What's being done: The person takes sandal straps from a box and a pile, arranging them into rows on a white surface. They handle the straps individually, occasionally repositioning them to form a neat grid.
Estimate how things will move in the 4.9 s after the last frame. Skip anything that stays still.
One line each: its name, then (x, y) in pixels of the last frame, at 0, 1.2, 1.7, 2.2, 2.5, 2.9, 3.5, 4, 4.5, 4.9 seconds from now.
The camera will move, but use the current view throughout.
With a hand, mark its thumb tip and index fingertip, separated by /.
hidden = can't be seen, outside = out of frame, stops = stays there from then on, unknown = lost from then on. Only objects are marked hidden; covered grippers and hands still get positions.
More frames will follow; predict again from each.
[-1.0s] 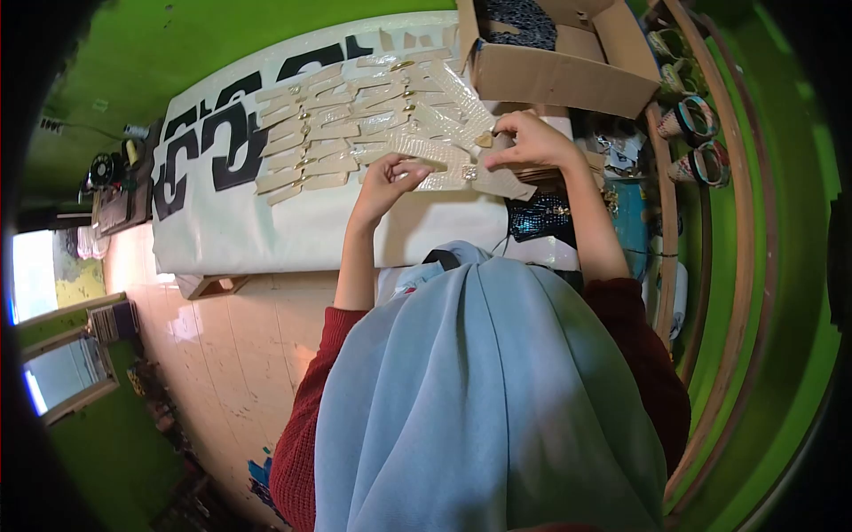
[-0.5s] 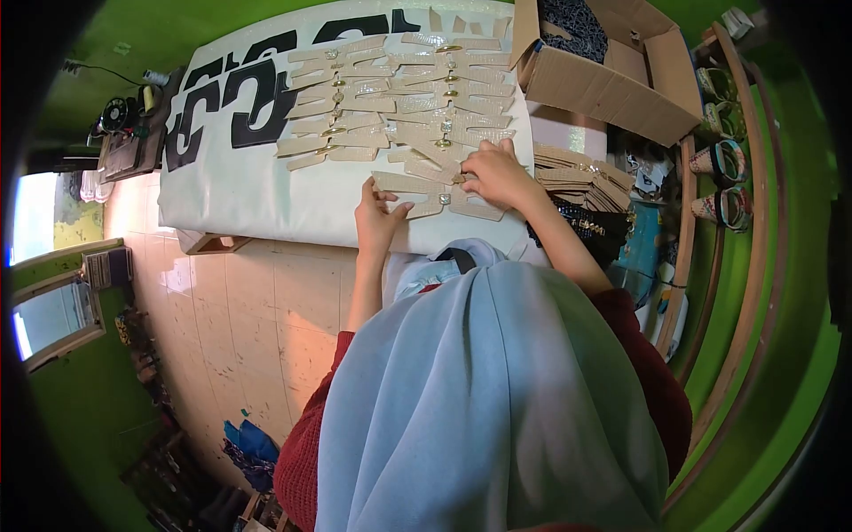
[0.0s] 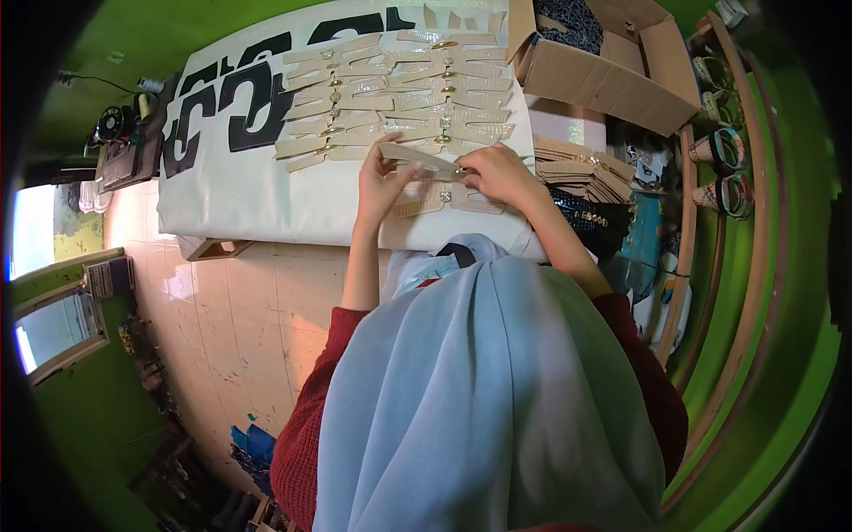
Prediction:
beige sandal strap with silver ornament: (446, 197) (446, 197) (446, 197) (446, 197) (446, 197) (446, 197) (413, 206) (356, 163) (370, 162) (371, 158)
beige sandal strap with gold ornament: (454, 170) (451, 155) stops
left hand: (418, 164)/(392, 136) (409, 150)/(395, 135) (401, 148)/(393, 135) (410, 154)/(402, 126) (436, 167)/(429, 136) (434, 173)/(427, 139) (369, 195)/(365, 186) (315, 151)/(318, 148) (343, 172)/(338, 144) (342, 173)/(336, 144)
right hand: (466, 183)/(461, 171) (481, 141)/(484, 138) (477, 144)/(478, 142) (476, 150)/(476, 137) (460, 169)/(459, 141) (462, 171)/(460, 151) (448, 190)/(446, 182) (378, 148)/(379, 145) (360, 165)/(367, 136) (358, 162)/(367, 134)

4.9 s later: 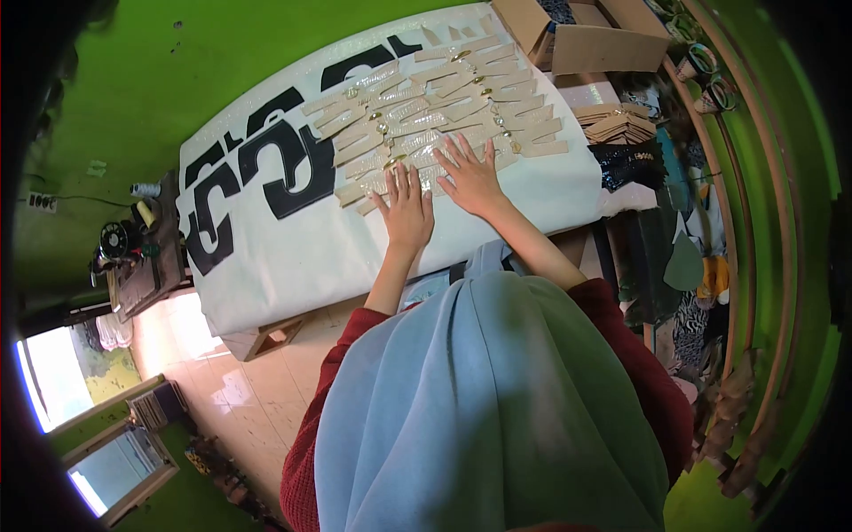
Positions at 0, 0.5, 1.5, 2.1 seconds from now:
left hand: (427, 194)/(409, 168) (430, 195)/(413, 169) (617, 140)/(610, 103) (612, 137)/(614, 102)
right hand: (439, 178)/(437, 149) (480, 172)/(481, 143) (630, 132)/(623, 97) (633, 132)/(624, 101)

